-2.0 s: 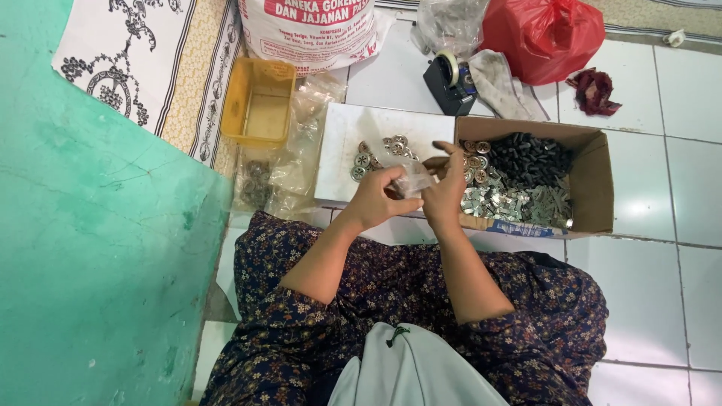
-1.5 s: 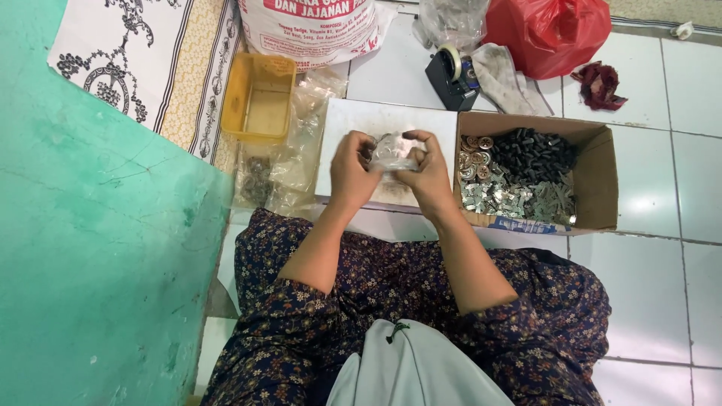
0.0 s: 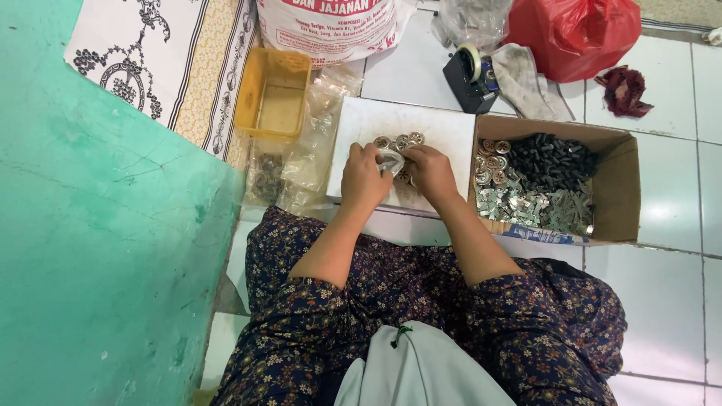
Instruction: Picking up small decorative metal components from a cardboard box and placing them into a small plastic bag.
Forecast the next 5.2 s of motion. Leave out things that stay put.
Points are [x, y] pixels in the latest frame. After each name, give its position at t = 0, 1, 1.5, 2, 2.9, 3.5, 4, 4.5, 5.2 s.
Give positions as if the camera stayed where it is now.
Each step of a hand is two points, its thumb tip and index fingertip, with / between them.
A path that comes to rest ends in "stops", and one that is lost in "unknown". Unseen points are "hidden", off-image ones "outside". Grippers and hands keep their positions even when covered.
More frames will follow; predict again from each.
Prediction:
small clear plastic bag: [390, 162] [388, 160] [404, 169] [400, 165] [388, 159] [398, 158] [399, 164] [395, 170] [394, 167]
bunch of round metal ornaments: hidden hidden hidden hidden hidden [420, 155] [408, 125] [397, 150] hidden
left hand: [382, 173]/[377, 163] [379, 170]/[380, 153] [391, 179]/[394, 158] [390, 174]/[389, 155] [382, 172]/[382, 150] [386, 161]/[388, 153] [393, 162]/[392, 145] [383, 154]/[386, 132] [387, 169]/[384, 161]
right hand: [411, 163]/[403, 155] [420, 169]/[425, 148] [420, 176]/[424, 163] [431, 162]/[433, 156] [405, 173]/[406, 144] [420, 150]/[416, 146] [420, 130]/[423, 119] [399, 163]/[395, 148] [395, 167]/[393, 140]

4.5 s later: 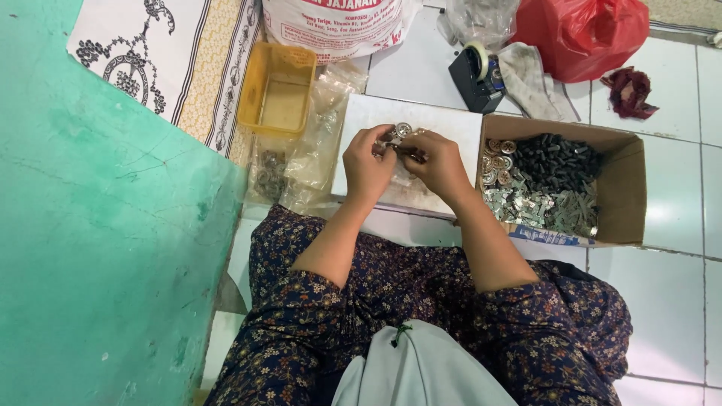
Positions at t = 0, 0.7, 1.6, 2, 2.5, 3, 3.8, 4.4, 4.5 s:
bunch of round metal ornaments: hidden hidden hidden [419, 126] [411, 153] hidden hidden hidden hidden
bunch of round metal ornaments: hidden hidden hidden hidden hidden hidden [425, 149] [408, 133] [402, 138]
left hand: [387, 151]/[391, 128] [391, 166]/[388, 158] [394, 157]/[396, 149] [388, 145]/[393, 135] [386, 159]/[393, 147] [385, 162]/[390, 152] [389, 155]/[396, 145] [388, 149]/[392, 134] [389, 149]/[392, 134]
right hand: [404, 160]/[400, 145] [400, 164]/[398, 137] [418, 143]/[419, 137] [427, 127]/[428, 118] [408, 169]/[398, 139] [422, 141]/[422, 125] [414, 160]/[419, 140] [408, 147]/[409, 123] [401, 152]/[404, 132]

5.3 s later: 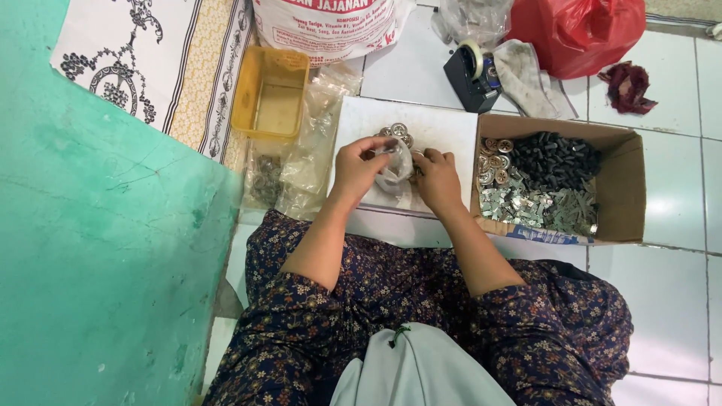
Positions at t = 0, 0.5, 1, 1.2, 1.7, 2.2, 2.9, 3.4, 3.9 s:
bunch of round metal ornaments: [417, 165] [411, 160] [429, 148] [427, 128] hidden hidden hidden hidden hidden
bunch of round metal ornaments: hidden hidden hidden [395, 131] [395, 131] [395, 131] [411, 128] [423, 126] hidden
left hand: [389, 158]/[393, 141] [384, 154]/[387, 141] [384, 155]/[390, 140] [385, 153]/[389, 135] [377, 153]/[387, 133] [370, 160]/[374, 155] [377, 159]/[385, 152] [385, 158]/[392, 137] [381, 156]/[393, 132]
right hand: [415, 178]/[413, 156] [415, 169]/[413, 147] [430, 152]/[431, 145] [427, 133]/[426, 122] [401, 158]/[394, 111] [400, 141]/[401, 130] [394, 153]/[395, 148] [429, 128]/[429, 117] [400, 153]/[406, 121]

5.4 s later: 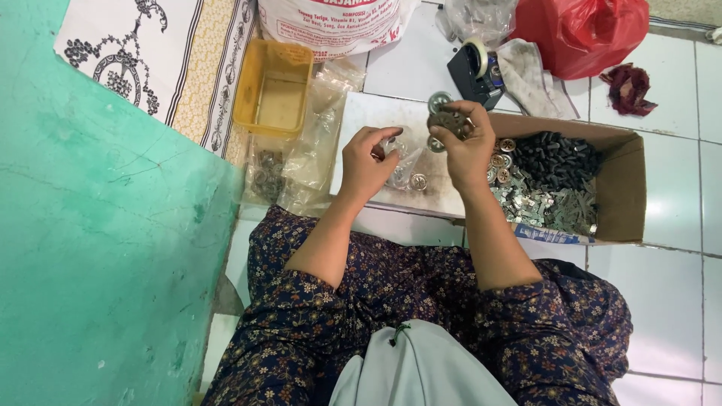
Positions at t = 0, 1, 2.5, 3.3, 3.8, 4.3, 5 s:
small clear plastic bag: [403, 161] [394, 167] [394, 170] [391, 166] [393, 163] [383, 164] [400, 167]
bunch of round metal ornaments: [443, 121] [404, 143] [400, 144] [401, 139] [402, 136] hidden hidden
left hand: [393, 154]/[399, 131] [388, 136]/[387, 130] [376, 146]/[386, 136] [382, 149]/[388, 124] [377, 149]/[384, 130] [368, 149]/[375, 148] [388, 158]/[399, 145]
right hand: [430, 128]/[449, 106] [395, 154]/[408, 128] [398, 151]/[401, 141] [397, 138]/[388, 125] [396, 149]/[391, 122] [380, 161]/[375, 132] [399, 164]/[402, 155]

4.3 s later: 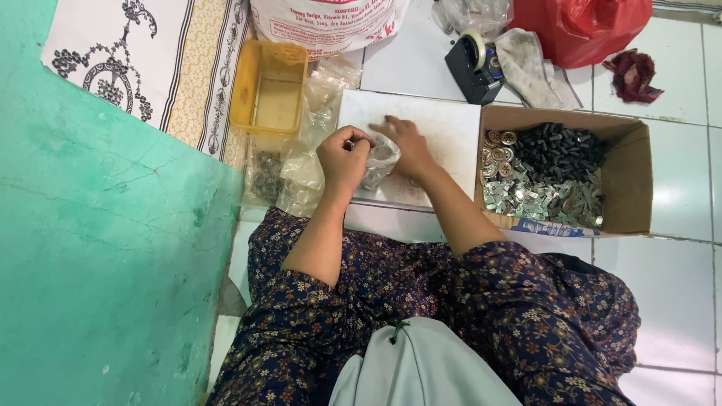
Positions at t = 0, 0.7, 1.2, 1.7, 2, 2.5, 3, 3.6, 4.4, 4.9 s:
small clear plastic bag: [380, 159] [397, 161] [398, 157] [393, 162] [393, 163] [392, 157] [368, 144] stops
bunch of round metal ornaments: hidden hidden [427, 115] [399, 134] hidden hidden hidden hidden hidden hidden
bunch of round metal ornaments: hidden hidden hidden hidden hidden hidden [414, 163] [420, 168] [402, 155] [390, 166]
left hand: [364, 144]/[371, 142] [384, 153]/[395, 139] [393, 146]/[393, 121] [388, 135]/[383, 120] [389, 136]/[389, 120] [380, 145]/[366, 130] [359, 119]/[350, 111] stops
right hand: [377, 156]/[371, 126] [397, 158]/[399, 149] [418, 120]/[426, 91] [408, 138]/[393, 100] [394, 146]/[404, 107] [423, 149]/[419, 118] [418, 177]/[412, 151] [413, 184]/[424, 162] [391, 165]/[402, 159] [391, 167]/[387, 159]

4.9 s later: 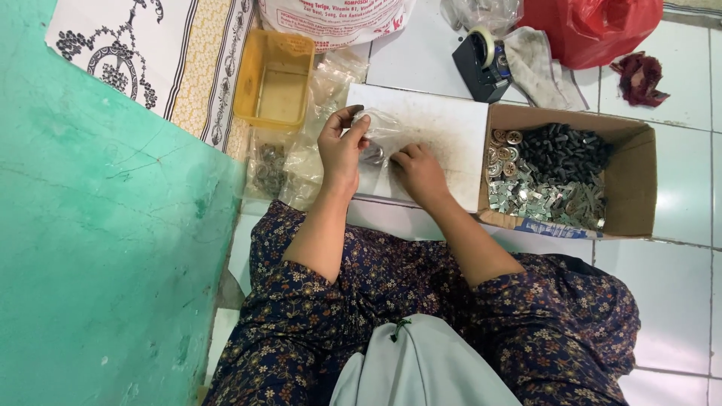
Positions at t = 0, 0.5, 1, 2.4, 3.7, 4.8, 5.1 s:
small clear plastic bag: [378, 139] [388, 143] [406, 147] [394, 154] [415, 160] [408, 164] [408, 158]
bunch of round metal ornaments: [397, 166] [409, 169] [439, 147] [398, 121] hidden hidden hidden
left hand: [368, 118]/[361, 109] [377, 127]/[371, 117] [395, 125]/[391, 123] [385, 127]/[387, 119] [396, 139]/[406, 136] [415, 157]/[410, 158] [406, 148]/[402, 152]
right hand: [398, 167]/[394, 159] [415, 182]/[407, 162] [429, 161]/[431, 147] [393, 122]/[379, 104] [423, 173]/[432, 152] [403, 121]/[411, 111] [420, 86]/[430, 76]

